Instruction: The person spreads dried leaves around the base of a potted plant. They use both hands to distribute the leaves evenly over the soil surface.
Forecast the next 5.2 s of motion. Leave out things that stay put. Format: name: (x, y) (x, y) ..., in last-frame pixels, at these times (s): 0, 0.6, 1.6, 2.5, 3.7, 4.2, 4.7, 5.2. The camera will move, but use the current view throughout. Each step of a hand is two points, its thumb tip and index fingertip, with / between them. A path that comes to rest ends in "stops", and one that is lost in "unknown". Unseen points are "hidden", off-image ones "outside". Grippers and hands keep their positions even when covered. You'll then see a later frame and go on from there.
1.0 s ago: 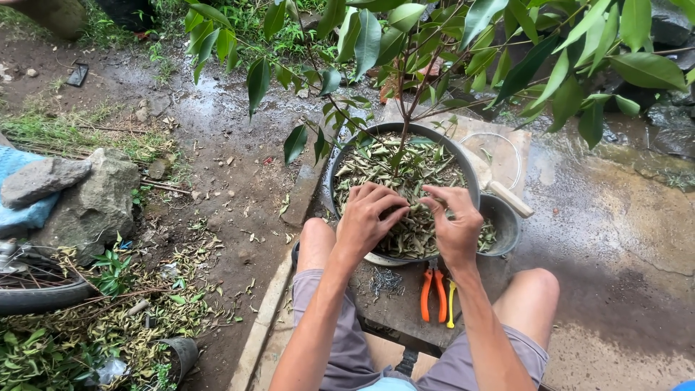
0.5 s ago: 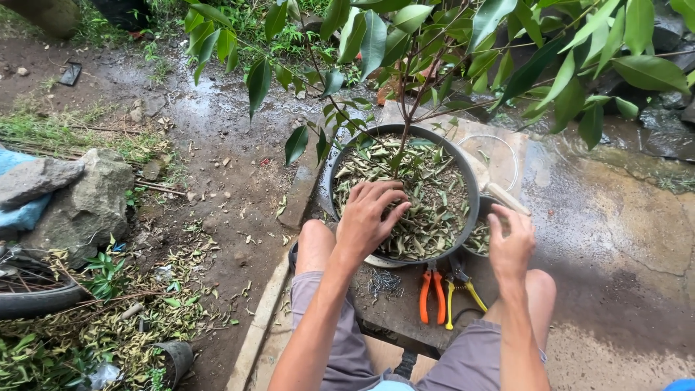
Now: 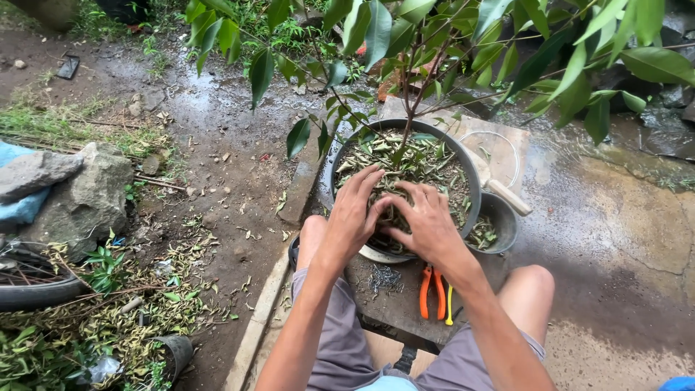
bunch of dried leaves: (391, 206) (407, 210) (410, 196) (404, 197) (409, 203) (413, 205) (409, 204) (405, 202)
left hand: (388, 198)/(386, 170) (401, 202)/(413, 177) (407, 185)/(408, 167) (400, 186)/(393, 176) (405, 196)/(405, 181) (411, 198)/(409, 195) (403, 230)/(382, 171) (393, 201)/(394, 176)
right hand: (390, 232)/(385, 199) (417, 236)/(418, 189) (410, 201)/(419, 172) (418, 189)/(409, 178) (454, 193)/(448, 185) (481, 207)/(481, 190) (436, 183)/(431, 174) (418, 203)/(410, 179)

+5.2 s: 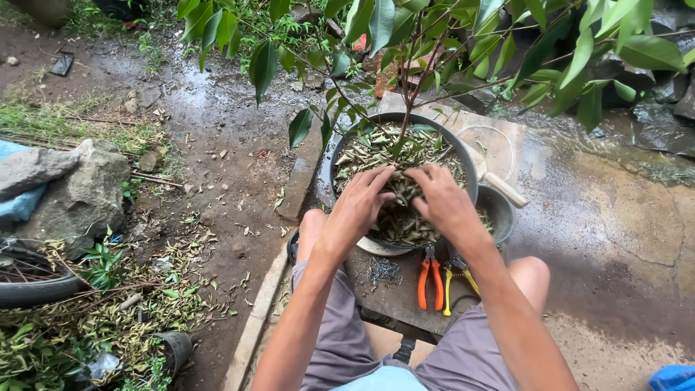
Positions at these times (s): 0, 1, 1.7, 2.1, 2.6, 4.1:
bunch of dried leaves: (403, 198) (387, 203) (408, 194) (398, 194) (400, 194) (408, 200)
left hand: (391, 197)/(392, 172) (380, 220)/(381, 173) (413, 210)/(396, 171) (390, 218)/(370, 171) (381, 181)/(395, 161) (403, 188)/(401, 174)
right hand: (416, 200)/(408, 176) (396, 214)/(382, 184) (420, 173)/(429, 155) (419, 191)/(424, 170) (409, 209)/(406, 189) (468, 190)/(468, 180)

